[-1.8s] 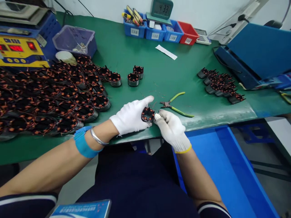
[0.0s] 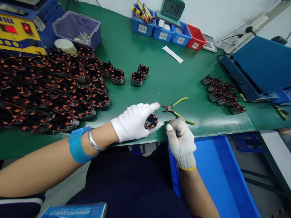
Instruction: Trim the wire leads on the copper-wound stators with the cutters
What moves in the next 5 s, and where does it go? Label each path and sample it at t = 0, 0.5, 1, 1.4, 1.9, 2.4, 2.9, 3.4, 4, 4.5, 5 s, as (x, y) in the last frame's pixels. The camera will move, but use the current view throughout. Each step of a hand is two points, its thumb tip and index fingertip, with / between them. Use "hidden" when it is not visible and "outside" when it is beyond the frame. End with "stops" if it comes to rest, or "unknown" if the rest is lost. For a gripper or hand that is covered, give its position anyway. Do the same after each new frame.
copper-wound black stator: (151, 122) (153, 124) (151, 123) (153, 125) (154, 125) (144, 119) (143, 120) (145, 118) (146, 117) (148, 121) (148, 121)
left hand: (151, 126)/(158, 106) (148, 123)/(153, 117) (149, 125)/(155, 117) (155, 132)/(158, 116) (156, 131)/(158, 116) (147, 125)/(153, 113) (147, 130)/(149, 115) (150, 132)/(155, 103) (148, 130)/(151, 92) (151, 134)/(157, 101) (151, 135)/(158, 106)
right hand: (168, 127)/(167, 132) (159, 129)/(159, 136) (170, 127)/(171, 131) (158, 132)/(158, 136) (159, 129)/(158, 132) (163, 123)/(166, 128) (152, 129)/(151, 134) (163, 118)/(162, 118) (148, 117)/(147, 105) (163, 130)/(168, 116) (157, 128)/(153, 124)

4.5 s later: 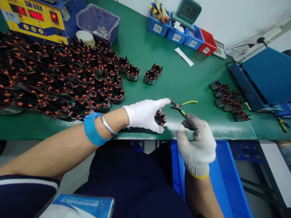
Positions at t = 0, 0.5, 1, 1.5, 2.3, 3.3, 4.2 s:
copper-wound black stator: (159, 118) (158, 119) (163, 123) (161, 122) (161, 125) (161, 125) (168, 125)
left hand: (162, 130)/(169, 100) (161, 131)/(169, 105) (165, 125)/(165, 121) (162, 127)/(165, 122) (163, 125)/(165, 125) (163, 126)/(164, 126) (174, 108)/(166, 116)
right hand: (175, 128)/(180, 115) (167, 126)/(162, 122) (182, 126)/(176, 125) (172, 123)/(169, 129) (164, 126)/(167, 131) (176, 119)/(176, 126) (174, 132)/(174, 136)

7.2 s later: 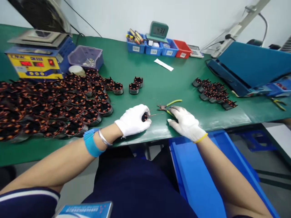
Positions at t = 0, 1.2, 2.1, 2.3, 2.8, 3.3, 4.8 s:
copper-wound black stator: (145, 116) (144, 114) (139, 119) (139, 119) (189, 99) (203, 98) (203, 98)
green-handled wire cutters: (170, 108) (171, 130) (163, 121) (164, 121) (165, 122) (171, 117) (197, 109)
copper-wound black stator: (134, 88) (134, 88) (134, 88) (134, 88) (134, 88) (134, 88) (133, 77)
left hand: (149, 120)/(148, 115) (149, 115)/(147, 116) (146, 103)/(144, 101) (136, 92)/(137, 92) (140, 93)/(137, 91) (160, 137)/(160, 130) (142, 84)/(136, 78)
right hand: (170, 119)/(171, 108) (168, 131)/(161, 118) (161, 127)/(162, 120) (149, 125)/(154, 107) (183, 101)/(190, 95) (167, 128)/(168, 113) (146, 140)/(143, 120)

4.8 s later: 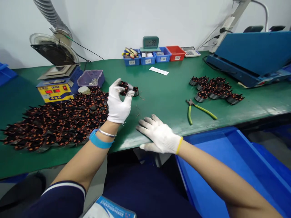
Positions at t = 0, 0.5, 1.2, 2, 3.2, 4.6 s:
copper-wound black stator: (124, 88) (138, 128) (142, 126) (141, 125) (142, 126) (141, 128)
left hand: (131, 94)/(126, 89) (141, 131)/(139, 128) (146, 131)/(143, 109) (143, 133)/(141, 107) (142, 134)/(144, 123) (143, 135)/(144, 124)
right hand: (142, 145)/(139, 125) (144, 101)/(148, 93) (149, 119)/(152, 120) (143, 119)/(142, 111) (150, 126)/(150, 112) (145, 135)/(145, 121)

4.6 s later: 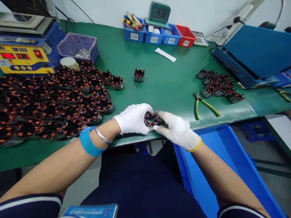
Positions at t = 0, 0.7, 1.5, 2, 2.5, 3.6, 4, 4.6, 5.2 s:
copper-wound black stator: (151, 119) (154, 122) (155, 124) (153, 122) stops
left hand: (152, 127)/(152, 115) (158, 127)/(158, 120) (158, 125)/(158, 124) (155, 124)/(160, 122) (155, 124)/(158, 123) (154, 124)/(157, 121) (154, 124)/(158, 122) (158, 123)/(158, 124) (161, 124)/(161, 104)
right hand: (154, 127)/(154, 112) (165, 124)/(162, 128) (171, 122)/(168, 120) (164, 124)/(163, 126) (167, 121)/(166, 121) (160, 118)/(162, 124) (164, 117)/(165, 122) (156, 126)/(161, 127) (161, 124)/(162, 128)

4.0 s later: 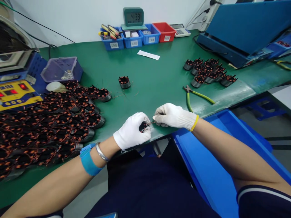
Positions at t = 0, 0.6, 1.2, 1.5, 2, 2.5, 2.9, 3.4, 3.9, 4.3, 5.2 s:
green-handled wire cutters: (194, 96) (194, 96) (194, 96) (194, 96) (194, 96) (194, 96) (194, 96) (194, 96) (194, 96) (187, 97) (150, 126)
copper-wound black stator: (144, 127) (144, 127) (143, 126) (149, 130) (151, 135) (150, 145) (149, 135) (142, 124) (130, 115) stops
left hand: (145, 129)/(148, 126) (148, 127)/(148, 128) (149, 129)/(147, 108) (151, 126)/(151, 127) (144, 128)/(142, 136) (150, 155)/(144, 152) (151, 139)/(154, 125) (148, 131)/(144, 117) (134, 119)/(134, 114) (133, 114)/(133, 114) (133, 112)/(133, 113)
right hand: (154, 120)/(157, 124) (146, 131)/(152, 131) (151, 127)/(153, 132) (158, 132)/(160, 136) (161, 137)/(162, 144) (160, 140)/(163, 149) (158, 133)/(159, 141) (174, 116)/(170, 115) (187, 107)/(199, 92) (187, 103)/(189, 98) (145, 131)/(137, 120)

